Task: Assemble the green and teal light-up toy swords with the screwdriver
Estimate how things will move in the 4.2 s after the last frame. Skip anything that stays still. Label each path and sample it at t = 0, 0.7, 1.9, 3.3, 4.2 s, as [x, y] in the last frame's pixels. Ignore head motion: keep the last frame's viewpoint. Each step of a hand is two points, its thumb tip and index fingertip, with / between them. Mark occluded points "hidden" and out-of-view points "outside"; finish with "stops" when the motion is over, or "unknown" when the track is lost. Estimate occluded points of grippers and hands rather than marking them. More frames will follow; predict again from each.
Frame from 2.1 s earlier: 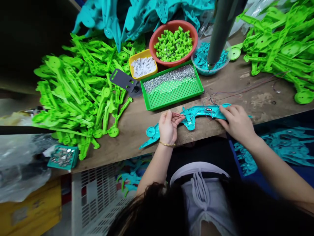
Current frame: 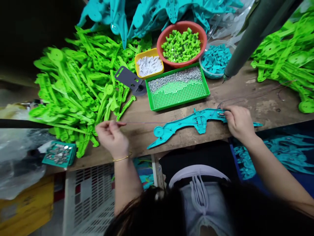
teal plastic toy body half: [200, 119] [201, 120] [182, 133] [207, 120] [202, 116]
green plastic toy arm: [123, 111] [123, 111] [123, 111] [155, 136] [151, 133]
thin red and black wire: [147, 123] [147, 128] [144, 136] [178, 126] [152, 138]
left hand: [117, 122]/[116, 125] [124, 131]/[123, 132] [126, 142]/[124, 135] [175, 148]/[174, 138] [147, 144]/[150, 141]
right hand: [224, 114]/[221, 110] [214, 120]/[209, 116] [148, 134]/[147, 133] [180, 126]/[179, 122] [154, 140]/[151, 139]

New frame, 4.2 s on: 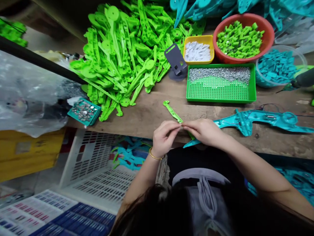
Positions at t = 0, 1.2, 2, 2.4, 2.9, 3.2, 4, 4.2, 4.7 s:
green plastic toy arm: [180, 121] [178, 118] [182, 119] [182, 120] [183, 123] stops
thin red and black wire: [183, 125] [176, 116] [180, 117] [181, 118] [183, 120] [184, 119] [184, 122] stops
left hand: [178, 129]/[182, 127] [170, 110]/[170, 113] [168, 120]/[174, 111] [171, 120]/[177, 114] [170, 123]/[175, 115] [179, 123]/[182, 117] [181, 121]/[184, 119] [177, 120]/[180, 117] [177, 118]/[179, 117]
right hand: [184, 128]/[178, 126] [178, 127]/[178, 126] [181, 130]/[181, 129] [182, 130]/[181, 129] [189, 121]/[185, 119] [189, 119]/[184, 119] [185, 122]/[184, 123] stops

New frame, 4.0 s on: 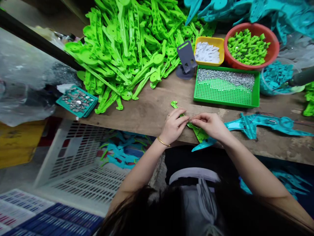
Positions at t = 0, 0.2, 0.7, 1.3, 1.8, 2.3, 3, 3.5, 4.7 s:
left hand: [187, 120]/[190, 118] [183, 119]/[186, 116] [183, 116]/[185, 116] [181, 116]/[184, 115] [185, 116]/[184, 115] [182, 114]/[184, 115] [184, 117]/[183, 114] stops

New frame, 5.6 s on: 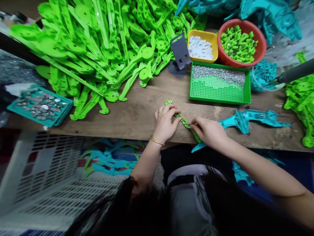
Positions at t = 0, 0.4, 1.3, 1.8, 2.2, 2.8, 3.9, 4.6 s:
thin red and black wire: [186, 122] [188, 126] [192, 128] [192, 127] [192, 127] [190, 126] [187, 126] [188, 123]
left hand: [180, 118]/[180, 114] [182, 122]/[186, 119] [185, 136]/[193, 131] [188, 128]/[189, 127] [188, 126]/[188, 127] [189, 128]/[187, 127] [187, 128]/[186, 124] [186, 127]/[188, 123]
right hand: [191, 127]/[192, 126] [194, 134]/[191, 132] [198, 137]/[196, 136] [198, 134]/[195, 135] [196, 134]/[194, 133] [194, 133]/[193, 131] [190, 124]/[190, 127] [190, 124]/[191, 126]

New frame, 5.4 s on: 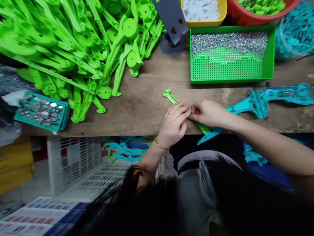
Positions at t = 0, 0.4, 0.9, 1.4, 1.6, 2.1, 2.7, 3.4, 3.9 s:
thin red and black wire: [190, 112] [191, 116] [195, 117] [202, 118] [203, 117] [209, 116] [213, 116] [218, 116] [217, 112]
left hand: [184, 120]/[192, 112] [190, 119]/[193, 113] [191, 120]/[195, 116] [192, 126]/[198, 120] [192, 126]/[198, 121] [191, 125]/[197, 121] [226, 133]/[214, 119] [222, 130]/[219, 118] [221, 130]/[220, 118]
right hand: [191, 115]/[194, 115] [194, 115]/[197, 113] [201, 126]/[199, 126] [212, 121]/[211, 122] [213, 120]/[213, 121] [222, 116]/[224, 118] [222, 116]/[222, 118] [227, 115]/[224, 116] [228, 110]/[227, 111]

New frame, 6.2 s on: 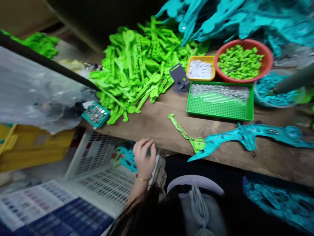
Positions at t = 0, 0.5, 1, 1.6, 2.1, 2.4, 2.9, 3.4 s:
green plastic toy arm: [185, 134] [185, 135] [185, 135] [180, 128] [184, 134] [183, 131] [182, 130] [183, 133]
translucent plastic blade piece: hidden hidden [226, 116] [178, 117] [188, 127] [177, 134] [176, 131] [180, 136]
left hand: [154, 145]/[154, 141] [173, 129]/[177, 126] [172, 124]/[175, 121] [176, 126]/[175, 123] [171, 124]/[171, 117] [166, 119]/[170, 115] [167, 119]/[170, 115] [171, 119]/[169, 116]

